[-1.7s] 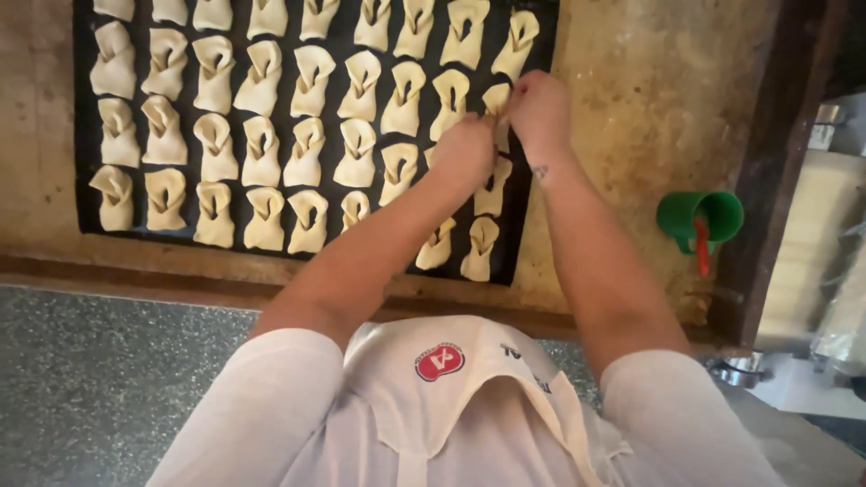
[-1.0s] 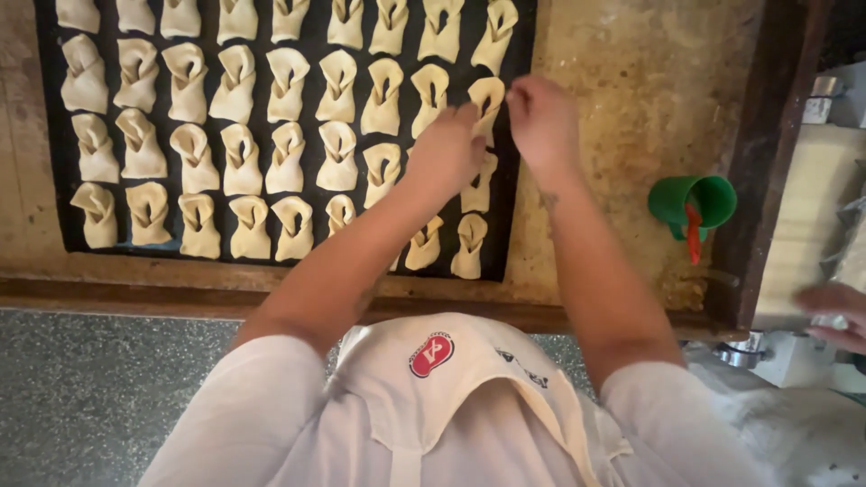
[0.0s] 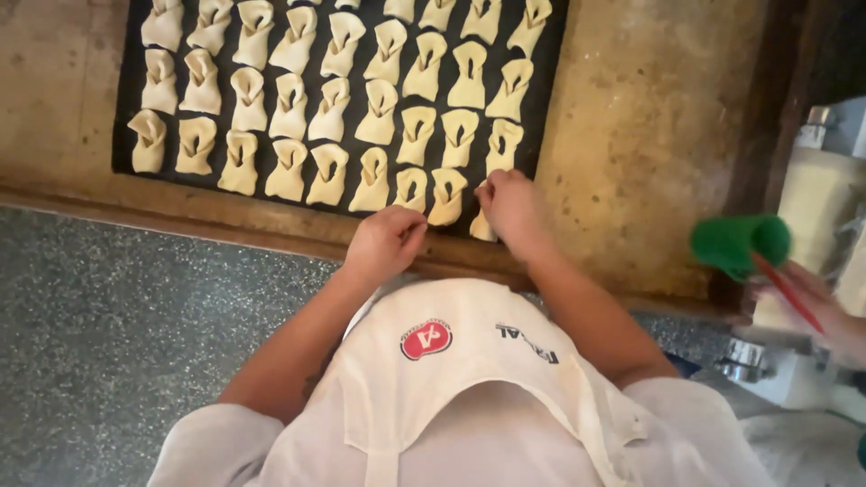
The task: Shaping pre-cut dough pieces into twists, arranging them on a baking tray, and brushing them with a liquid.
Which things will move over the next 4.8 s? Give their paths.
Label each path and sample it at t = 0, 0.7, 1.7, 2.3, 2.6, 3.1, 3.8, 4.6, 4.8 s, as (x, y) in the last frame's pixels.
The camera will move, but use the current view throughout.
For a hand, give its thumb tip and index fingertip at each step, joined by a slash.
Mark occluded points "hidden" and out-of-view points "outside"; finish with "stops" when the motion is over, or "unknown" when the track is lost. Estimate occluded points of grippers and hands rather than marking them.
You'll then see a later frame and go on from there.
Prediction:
twisted dough piece: (530, 24) (530, 24) (530, 24) (518, 49) (512, 46) (538, 32) stops
left hand: (426, 229)/(426, 224) (409, 239)/(411, 234) (344, 221)/(340, 220) (337, 211)/(337, 215) (336, 210)/(337, 215) (380, 45)/(382, 39) (424, 24)/(430, 27) outside outside
right hand: (476, 191)/(491, 191) (477, 214)/(487, 199) (533, 46)/(536, 51) outside/(507, 10) outside outside (456, 20)/(455, 26) outside/(444, 2) outside

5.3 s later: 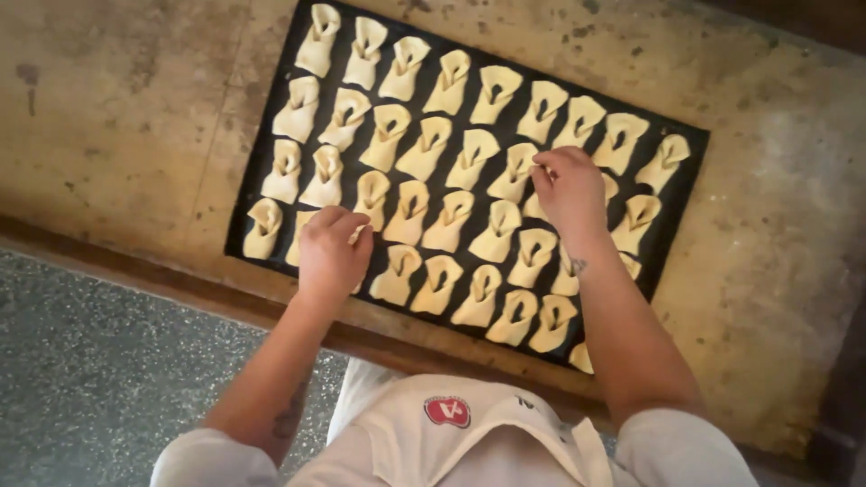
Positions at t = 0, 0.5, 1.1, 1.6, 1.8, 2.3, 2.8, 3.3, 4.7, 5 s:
left hand: (368, 230)/(369, 223) (423, 201)/(415, 202) (398, 170)/(396, 172) (379, 175)/(381, 181) (388, 191)/(386, 186) (403, 192)/(409, 183) (354, 176)/(356, 172) (326, 245)/(330, 237) (257, 226)/(260, 223) (258, 223)/(259, 222)
right hand: (534, 167)/(536, 157) (485, 177)/(495, 173) (442, 142)/(452, 137) (429, 145)/(440, 143) (400, 169)/(412, 169) (418, 131)/(416, 130) (409, 133)/(408, 133) (393, 194)/(395, 187) (284, 236)/(270, 225) (285, 237)/(277, 232)

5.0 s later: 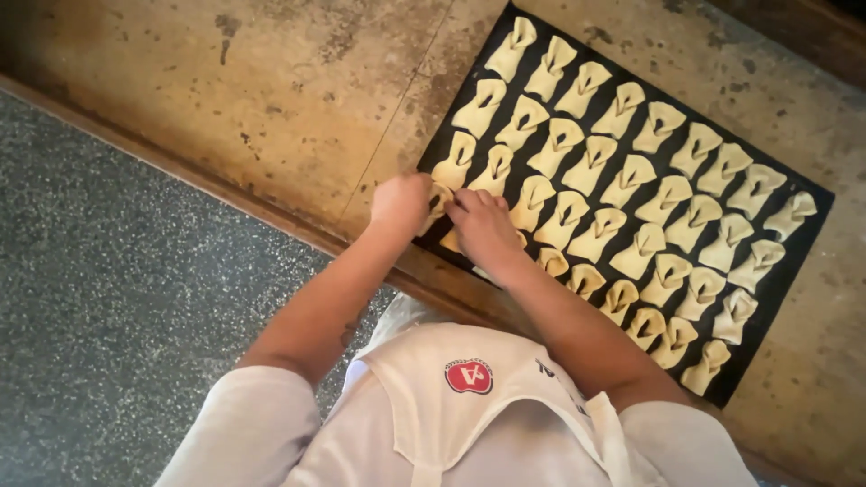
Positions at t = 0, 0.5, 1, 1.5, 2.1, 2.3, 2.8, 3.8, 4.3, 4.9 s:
left hand: (419, 200)/(420, 199) (403, 235)/(407, 238) (419, 252)/(413, 245) (440, 167)/(443, 161) (478, 160)/(454, 154) (443, 190)/(431, 191) (461, 188)/(444, 173) (479, 238)/(465, 223) (489, 251)/(484, 247) (512, 241)/(504, 246)
right hand: (458, 217)/(448, 211) (447, 212)/(447, 211) (559, 306)/(559, 288) (667, 377)/(661, 378) stops

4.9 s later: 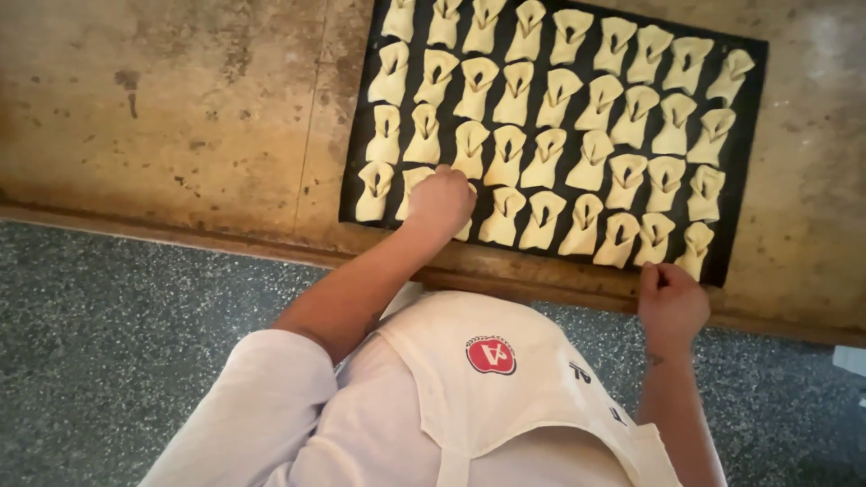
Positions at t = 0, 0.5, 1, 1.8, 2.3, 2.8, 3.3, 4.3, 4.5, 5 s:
twisted dough piece: (731, 77) (731, 77) (731, 77) (731, 77) (731, 77) (731, 77) (731, 77) (715, 77) stops
left hand: (461, 190)/(457, 198) (452, 262)/(450, 246) (426, 253)/(428, 244) (424, 255)/(425, 246) (423, 253)/(424, 246) (425, 249)/(425, 245) (419, 242)/(428, 249) (402, 232)/(406, 244) (406, 230)/(409, 240) (408, 229)/(412, 238)
right hand: (653, 266)/(648, 279) (568, 243)/(573, 224) (526, 200)/(550, 197) (599, 145)/(607, 140) (604, 88)/(608, 100) (554, 87)/(569, 89) (706, 171)/(712, 163) (720, 65)/(734, 86) (721, 56)/(723, 73) (733, 55)/(749, 73)

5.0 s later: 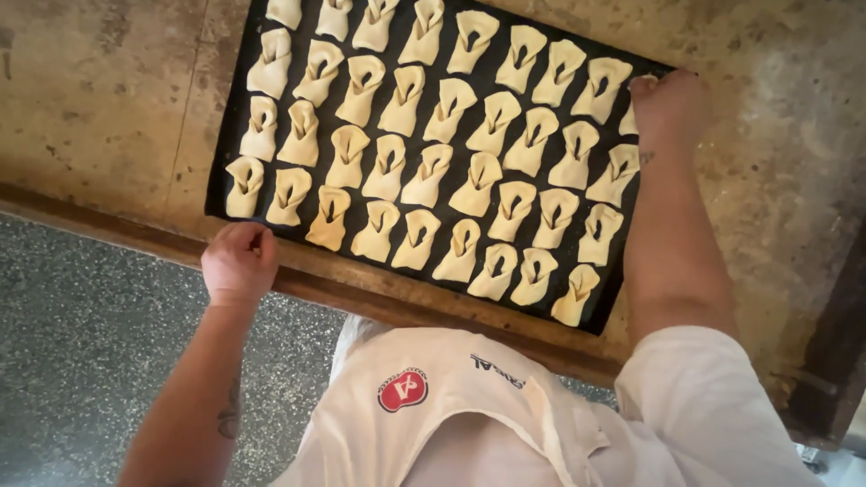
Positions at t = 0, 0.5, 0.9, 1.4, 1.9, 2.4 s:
green plastic cup with red brush: hidden hidden hidden hidden (800, 379) (768, 341)
left hand: (260, 233)/(265, 242) (269, 235)/(268, 239) (267, 237)/(264, 244) (272, 237)/(270, 240) (300, 259)/(308, 280) (648, 332)/(654, 322)
right hand: (651, 83)/(660, 107) (633, 184)/(637, 185) (599, 249)/(612, 248) (551, 320)/(584, 313) (692, 343)/(700, 327) (729, 371)/(745, 386)

